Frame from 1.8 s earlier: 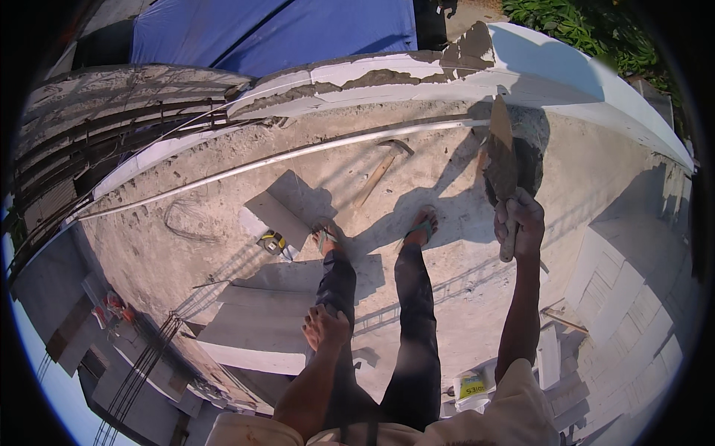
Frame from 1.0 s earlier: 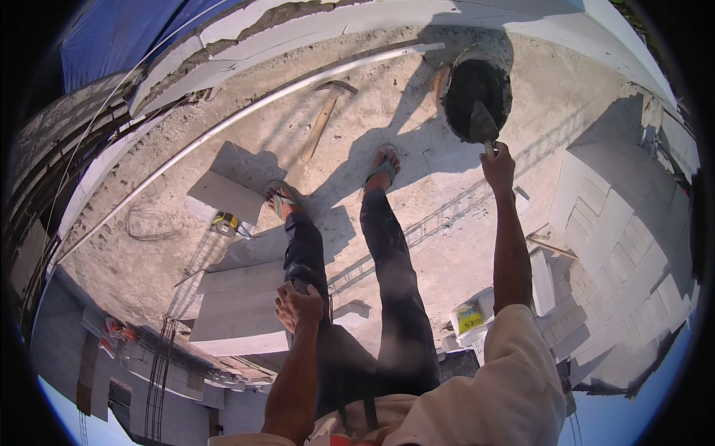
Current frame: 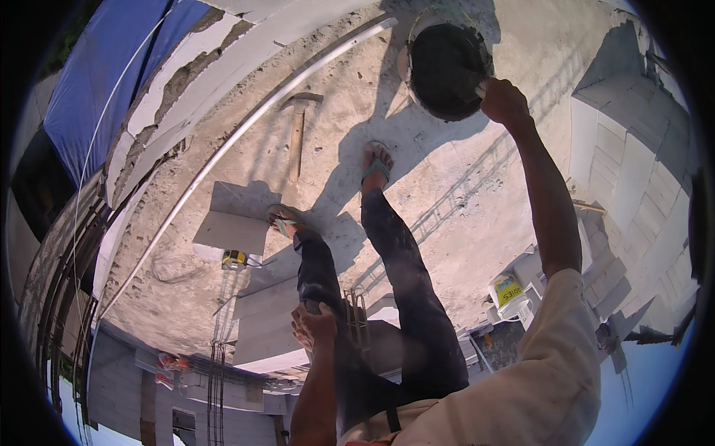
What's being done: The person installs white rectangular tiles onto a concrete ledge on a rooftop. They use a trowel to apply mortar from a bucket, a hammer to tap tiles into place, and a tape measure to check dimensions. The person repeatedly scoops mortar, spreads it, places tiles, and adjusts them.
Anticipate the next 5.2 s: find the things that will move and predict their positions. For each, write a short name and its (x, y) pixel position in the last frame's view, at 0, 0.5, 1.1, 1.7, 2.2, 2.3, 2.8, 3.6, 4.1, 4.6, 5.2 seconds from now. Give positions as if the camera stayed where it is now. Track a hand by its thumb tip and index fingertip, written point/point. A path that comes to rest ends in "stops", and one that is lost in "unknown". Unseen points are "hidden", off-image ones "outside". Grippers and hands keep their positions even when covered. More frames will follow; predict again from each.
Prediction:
pointed metal trowel: (469, 84) (437, 87) (431, 74) (455, 103) (358, 258) (301, 322) (222, 291) (175, 267) (175, 267) hidden hidden
mortar bucket with green handle: (447, 69) (447, 69) (454, 70) (440, 72) (302, 225) (243, 297) (168, 301) (169, 262) stops
white rectangular block: hidden hidden hidden hidden hidden hidden hidden (392, 107) (392, 107) (379, 173) outside
left hand: (321, 306)/(301, 305) (322, 306)/(301, 304) (325, 305)/(303, 303) (334, 305)/(313, 306) (324, 301)/(314, 300) (319, 303)/(313, 301) (312, 306)/(312, 305) (316, 306)/(310, 305) (340, 318)/(322, 315) (361, 312)/(334, 306) (384, 425)/(369, 394)
right hand: (481, 93)/(483, 94) (449, 88)/(449, 92) (450, 94)/(452, 89) (478, 76)/(485, 64) (338, 262)/(367, 237) (271, 334)/(283, 314) (186, 334)/(179, 319) (371, 275)/(383, 265) (428, 113)/(405, 87) (422, 174)/(407, 153) outside

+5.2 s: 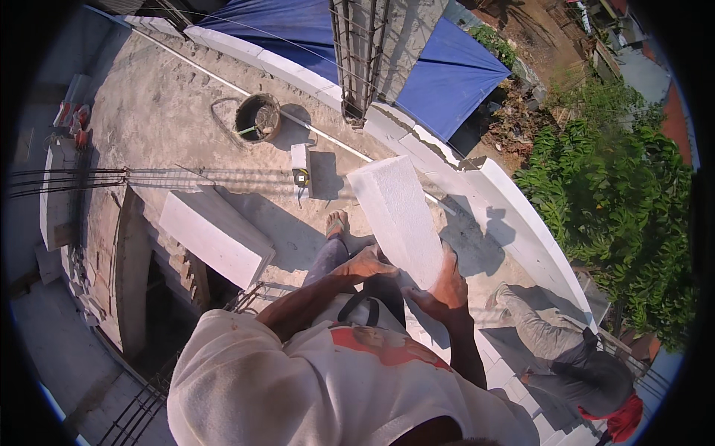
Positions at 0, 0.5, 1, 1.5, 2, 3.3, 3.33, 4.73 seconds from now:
white rectangular block: (399, 221) (461, 167) (480, 143) (479, 117) (467, 138) (409, 139) (409, 138) (414, 125)
left hand: (395, 270)/(402, 252) (397, 179)/(385, 177) (394, 95)/(379, 102) (377, 65)/(388, 68) (379, 93)/(377, 98) (386, 141)/(392, 147) (386, 139)/(393, 146) (400, 122)/(404, 121)
right hand: (407, 285)/(441, 245) (471, 198)/(488, 160) (492, 167)/(500, 132) (499, 136)/(494, 105) (491, 159)/(487, 125) (421, 159)/(429, 129) (421, 158)/(428, 127) (429, 142)/(428, 112)

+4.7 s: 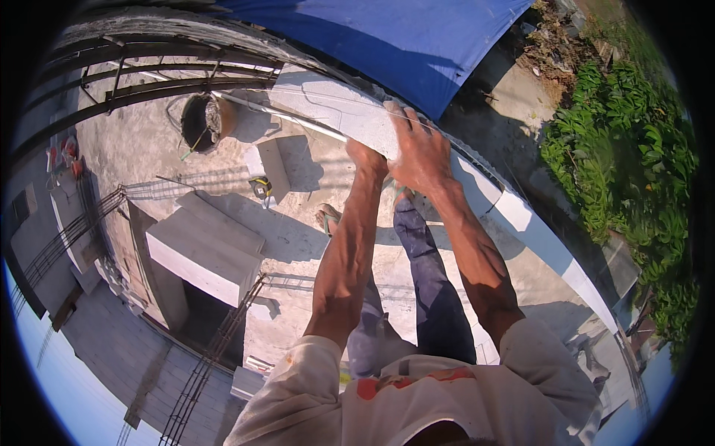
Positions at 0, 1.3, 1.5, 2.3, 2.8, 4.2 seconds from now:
white rectangular block: (374, 125) (412, 138) (414, 138) (350, 121) (350, 121) (445, 157)
claw hammer with wooden handle: (340, 210) (340, 210) (340, 210) (340, 210) (334, 184) (428, 266)
left hand: (356, 116)/(368, 107) (374, 135)/(403, 125) (379, 133)/(406, 123) (352, 293)/(341, 281) (336, 298)/(328, 286) (411, 142)/(427, 109)
right hand: (400, 156)/(395, 102) (389, 139)/(377, 86) (392, 135)/(381, 83) (376, 194)/(385, 204) (368, 173)/(378, 176) (450, 218)/(464, 204)

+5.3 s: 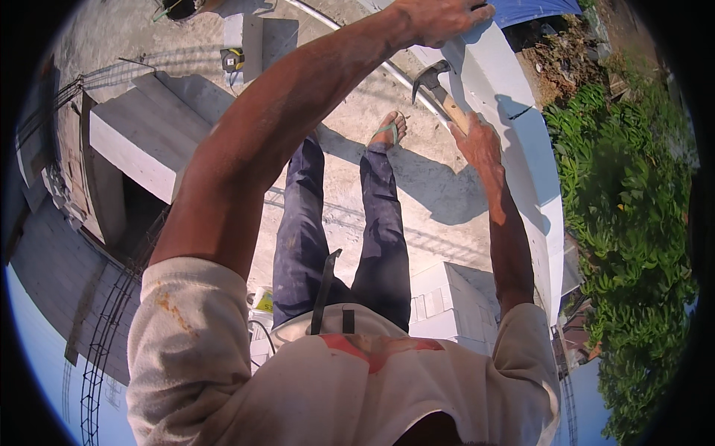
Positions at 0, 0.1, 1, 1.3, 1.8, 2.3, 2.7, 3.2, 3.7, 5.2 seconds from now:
white rectangular block: (480, 50) (482, 50) (483, 49) (486, 58) (445, 10) outside outside (437, 3) outside outside
claw hammer with wooden handle: (449, 105) (446, 103) (459, 137) (550, 147) (534, 139) (560, 111) (520, 81) (509, 80) (510, 150) hidden
left hand: (466, 36)/(489, 4) (467, 34)/(491, 2) (454, 32)/(491, 7) (447, 28)/(491, 8) (450, 23)/(488, 9) (427, 11)/outside (417, 2)/outside outside (398, 63)/(418, 13) (114, 152)/(133, 155)
right hand: (450, 127)/(467, 121) (449, 127)/(465, 121) (450, 164)/(445, 156) (529, 170)/(524, 171) (528, 161)/(536, 158) (540, 141)/(542, 143) (516, 115)/(529, 110) (516, 111)/(526, 113) (490, 174)/(506, 176) (240, 71)/(243, 76)

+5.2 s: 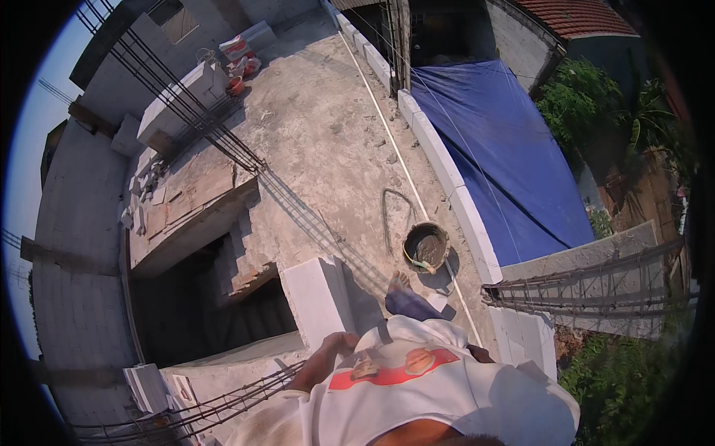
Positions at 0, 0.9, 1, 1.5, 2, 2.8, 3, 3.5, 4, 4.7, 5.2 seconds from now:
pointed metal trowel: (426, 264) (426, 264) (426, 264) (426, 264) (426, 264) (430, 284) (425, 278) (420, 269) (409, 264) (493, 287) (487, 244)
claw hammer with wooden handle: hidden (408, 293) (387, 294) (329, 246) (356, 260) (370, 258) stops
left hand: (367, 340)/(360, 345) (324, 185)/(318, 190) (320, 177)/(310, 181) (317, 140)/(311, 141) (363, 155)/(351, 141) (408, 175)/(398, 171) stops
right hand: (465, 356)/(464, 359) (389, 294)/(389, 297) (370, 291)/(370, 294) (317, 238)/(312, 244) (350, 251)/(350, 257) (427, 275)/(430, 277) (414, 277)/(421, 278) (415, 274)/(414, 277) (402, 264)/(401, 267) (476, 292)/(478, 294) (472, 254)/(475, 255)

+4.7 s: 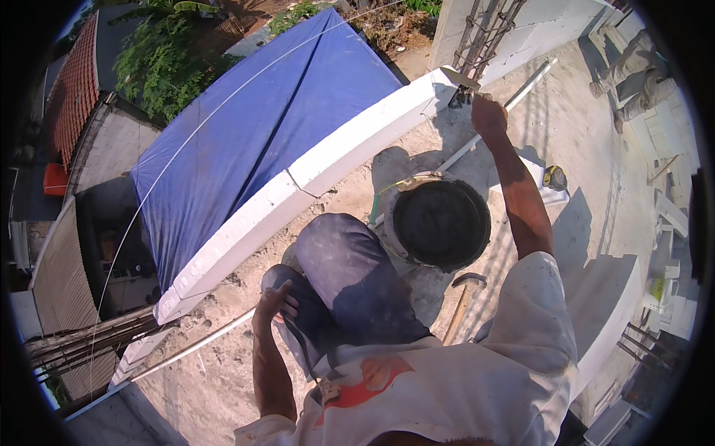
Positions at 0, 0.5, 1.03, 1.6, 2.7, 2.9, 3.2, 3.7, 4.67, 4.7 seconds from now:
pointed metal trowel: (463, 81) (392, 102) (427, 190) (463, 194) (484, 165) (461, 208) (448, 225) (451, 130) (390, 147) (390, 145)
right hand: (476, 108)/(478, 105) (418, 127)/(417, 123) (454, 215)/(458, 203) (482, 223)/(481, 231) (488, 195)/(493, 185) (481, 237)/(489, 231) (458, 240)/(465, 238) (462, 160)/(457, 165) (419, 157)/(417, 149) (418, 158)/(417, 150)

